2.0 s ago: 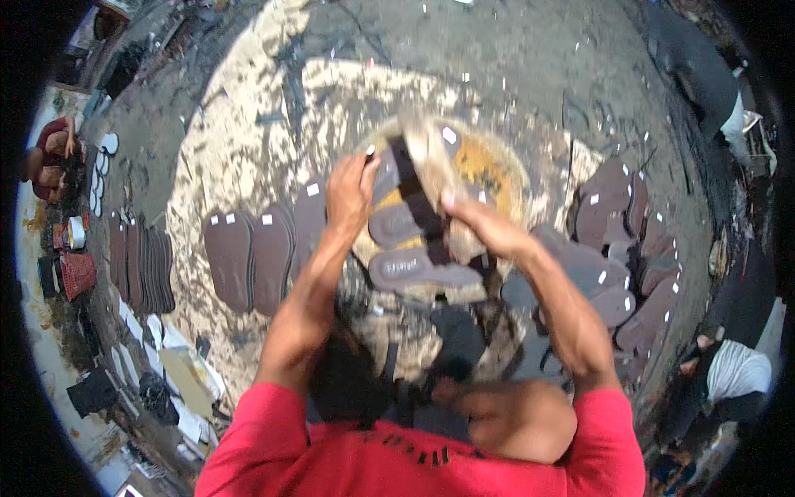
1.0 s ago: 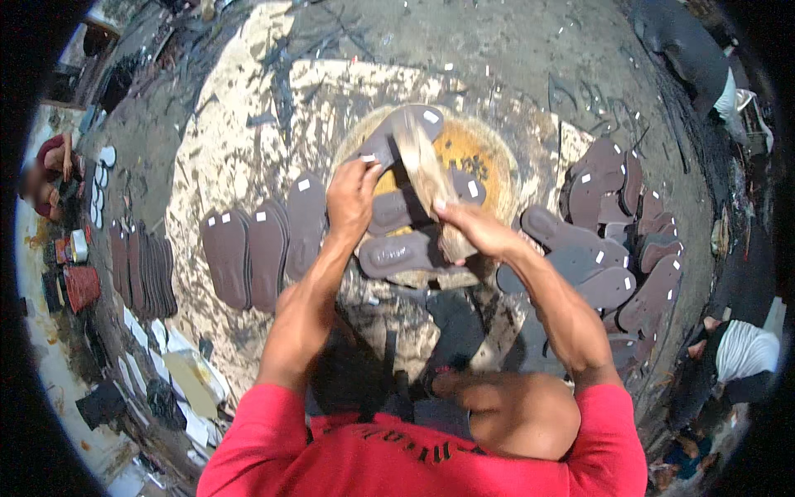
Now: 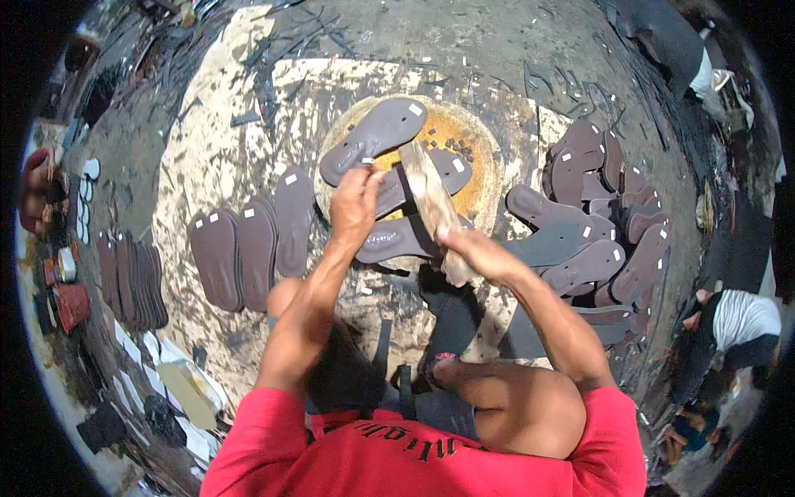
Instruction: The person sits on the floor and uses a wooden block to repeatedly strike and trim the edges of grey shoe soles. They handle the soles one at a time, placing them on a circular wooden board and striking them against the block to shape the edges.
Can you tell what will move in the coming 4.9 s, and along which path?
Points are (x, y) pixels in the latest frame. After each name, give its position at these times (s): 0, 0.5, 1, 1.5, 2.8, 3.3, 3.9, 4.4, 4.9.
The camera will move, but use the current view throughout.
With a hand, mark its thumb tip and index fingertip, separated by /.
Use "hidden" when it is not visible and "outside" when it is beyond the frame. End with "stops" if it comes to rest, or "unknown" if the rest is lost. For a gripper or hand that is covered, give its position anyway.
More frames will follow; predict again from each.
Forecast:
wooden block mallet: (434, 211) (458, 190) (437, 224) (476, 211) (448, 242) (623, 322) (459, 216) (533, 221) (497, 220)
metal hole punch: (369, 164) (372, 186) (376, 180) (361, 207) (391, 223) (411, 225) (451, 241) (481, 253) hidden
grey shoe sole: (407, 183) (407, 183) (407, 183) (407, 183) (407, 183) (407, 183) (407, 183) (407, 183) (412, 163)
grey shoe sole: (407, 239) (407, 239) (407, 239) (407, 239) (407, 239) (407, 239) (407, 239) (437, 191) hidden
left hand: (376, 173)/(370, 167) (379, 192)/(379, 191) (381, 185)/(377, 176) (371, 210)/(376, 204) (400, 222)/(399, 223) (403, 241)/(405, 229) (452, 292)/(446, 278) (387, 220)/(431, 207) (388, 201)/(391, 163)
right hand: (442, 234)/(435, 248) (473, 213)/(456, 241) (447, 254)/(439, 255) (475, 236)/(467, 236) (460, 271)/(448, 274) (534, 329)/(525, 267) (453, 274)/(463, 251) (506, 251)/(501, 242) (475, 252)/(478, 238)

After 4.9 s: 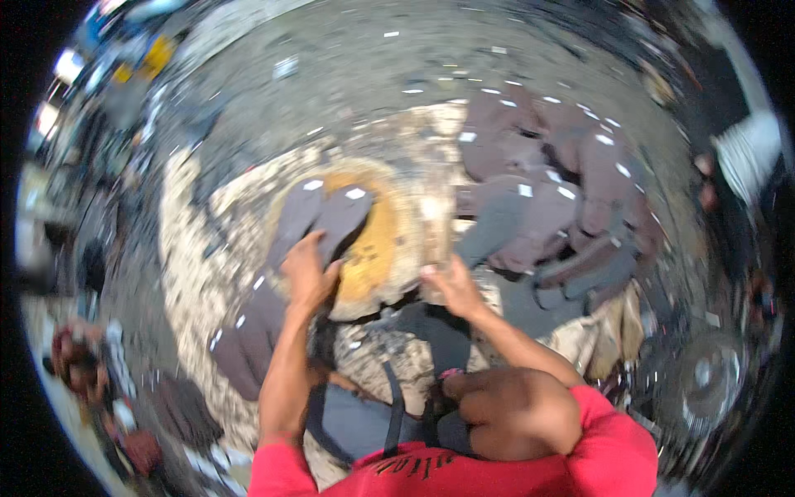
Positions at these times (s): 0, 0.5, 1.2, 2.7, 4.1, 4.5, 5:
wooden block mallet: (435, 230) (402, 250) (421, 217) (395, 220) (403, 195) (407, 231) (427, 252)
metal hole punch: hidden hidden (409, 265) (395, 273) (312, 300) (358, 265) (372, 228)
grey shoe sole: (296, 221) (396, 156) hidden hidden hidden hidden hidden
grey shoe sole: (338, 224) (418, 162) hidden hidden hidden hidden hidden
left hand: (335, 264)/(320, 233) (416, 218)/(381, 172) (295, 365)/(259, 342) (380, 273)/(378, 266) (316, 304)/(314, 302) (361, 266)/(358, 255) (376, 230)/(377, 229)
right hand: (426, 269)/(429, 254) (399, 261)/(402, 252) (422, 239)/(422, 251) (405, 264)/(423, 243) (412, 226)/(419, 218) (409, 260)/(401, 252) (438, 269)/(436, 272)

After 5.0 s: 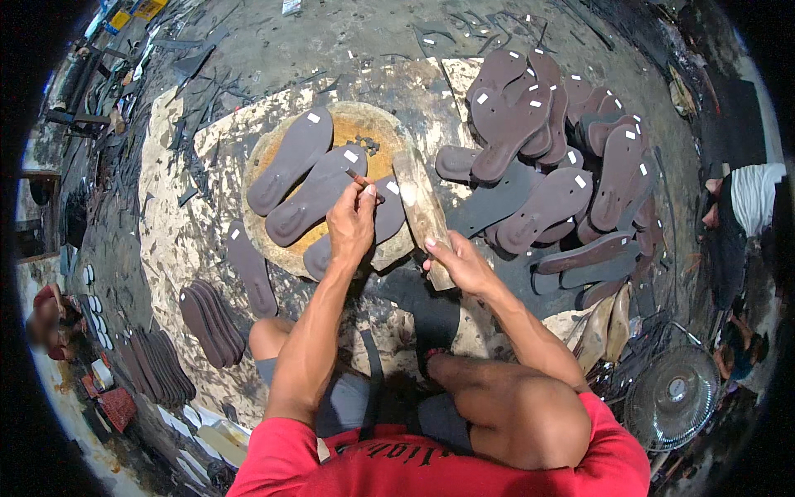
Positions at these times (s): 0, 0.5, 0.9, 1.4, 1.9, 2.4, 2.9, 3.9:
wooden block mallet: (422, 217) (512, 121) (419, 213) (415, 189) (374, 169) (387, 193) (367, 33) (316, 114)
metal hole punch: (364, 184) (369, 184) (370, 189) (323, 158) (305, 139) (288, 120) (295, 121) (260, 165)
left hand: (369, 187)/(369, 186) (379, 196)/(376, 193) (368, 194)/(366, 187) (328, 159)/(332, 161) (341, 178)/(340, 165) (289, 116)/(298, 118) (304, 125)/(304, 125) (263, 165)/(269, 166)
right hand: (433, 238)/(429, 241) (506, 178)/(482, 164) (434, 229)/(428, 248) (428, 209)/(423, 235) (380, 205)/(391, 214) (399, 211)/(399, 229) (363, 60)/(360, 91) (330, 126)/(333, 162)

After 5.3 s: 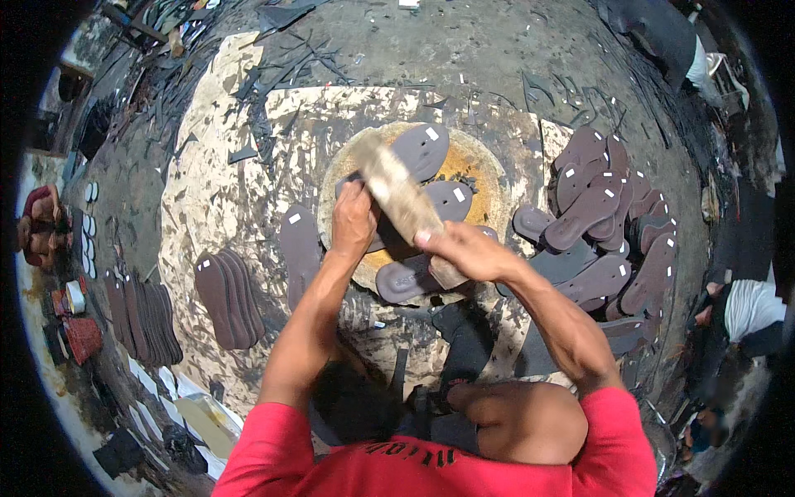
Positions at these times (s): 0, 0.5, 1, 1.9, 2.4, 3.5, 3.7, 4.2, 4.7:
wooden block mallet: (404, 205) (424, 219) (454, 228) (448, 248) (492, 223) (621, 247) (452, 281) (464, 283) (456, 302)
metal hole punch: hidden (339, 171) (360, 204) (341, 203) (379, 219) (401, 237) (402, 243) (405, 259) hidden
left hand: (377, 193)/(380, 181) (331, 167)/(344, 170) (364, 204)/(365, 203) (363, 201)/(366, 201) (390, 228)/(387, 226) (410, 251)/(405, 247) (416, 260)/(413, 252) (411, 267)/(409, 265) (417, 281)/(417, 274)
right hand: (419, 237)/(426, 241) (434, 237)/(430, 248) (461, 255)/(456, 260) (458, 276)/(448, 281) (511, 265)/(484, 277) (600, 301)/(558, 284) (470, 315)/(467, 293) (474, 309)/(463, 320) (472, 347)/(474, 312)

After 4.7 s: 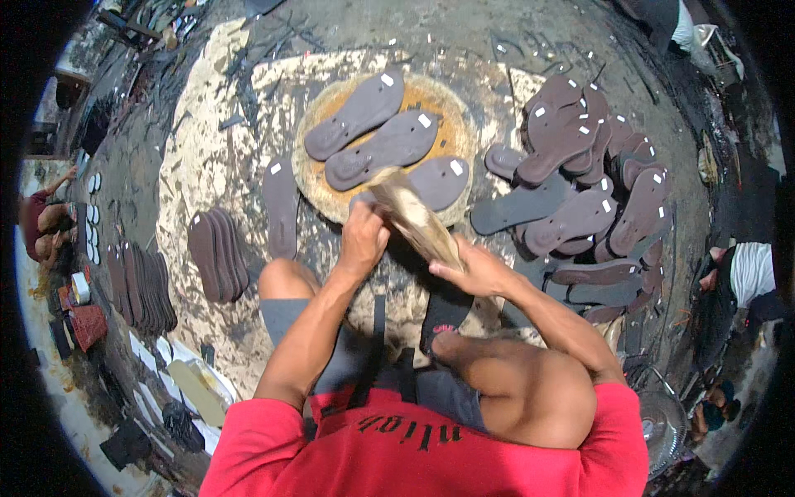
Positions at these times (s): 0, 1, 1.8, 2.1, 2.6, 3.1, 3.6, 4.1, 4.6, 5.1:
wooden block mallet: (416, 221) (471, 174) (453, 159) (450, 157) (452, 153) (473, 161) (472, 163) (460, 179) (476, 194) (467, 182)
metal hole punch: hidden hidden hidden (412, 190) (411, 188) (433, 202) (432, 221) (420, 201) (407, 162) (431, 174)
grey shoe sole: hidden hidden hidden hidden hidden (353, 114) (374, 151) stops
grey shoe sole: hidden hidden hidden hidden hidden (354, 112) (406, 197) (395, 203) stops
left hand: (388, 218)/(388, 210) (364, 184)/(368, 138) (286, 148)/(268, 121) (295, 168)/(276, 145) (305, 174)/(286, 145) (339, 148)/(335, 111) (402, 241)/(398, 204) (428, 200)/(429, 200) (419, 170)/(414, 170) (421, 185)/(422, 174)
right hand: (434, 266)/(438, 235) (455, 206)/(461, 192) (441, 174)/(438, 178) (436, 176)/(433, 178) (437, 172)/(435, 180) (457, 185)/(447, 192) (458, 197)/(459, 191) (453, 210)/(449, 209) (481, 210)/(468, 228) (468, 222)/(459, 234)

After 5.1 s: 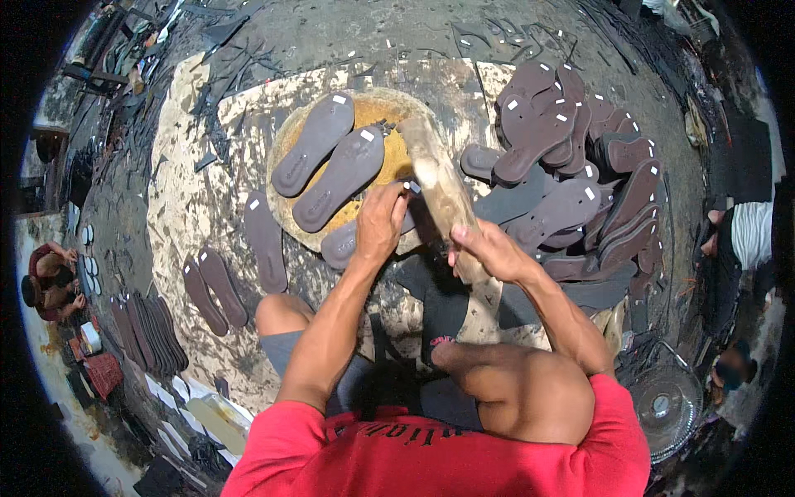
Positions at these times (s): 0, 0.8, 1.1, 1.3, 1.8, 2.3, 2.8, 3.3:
wooden block mallet: (443, 193) (523, 33) (396, 142) (407, 174) (407, 116) (371, 120) (366, 103) (354, 150)
metal hole punch: (406, 189) (341, 134) (358, 144) (344, 134) (310, 111) (333, 110) (279, 154) (293, 146)
left hand: (398, 202)/(397, 191) (353, 141)/(350, 140) (352, 159)/(351, 143) (329, 135)/(330, 136) (319, 110)/(322, 115) (328, 119)/(327, 110) (283, 153)/(289, 156) (293, 151)/(289, 147)
right hand: (449, 235)/(443, 246) (509, 58)/(470, 88) (407, 179)/(411, 192) (416, 192)/(426, 208) (418, 135)/(416, 170) (380, 134)/(382, 158) (377, 115)/(377, 152) (361, 167)/(369, 187)

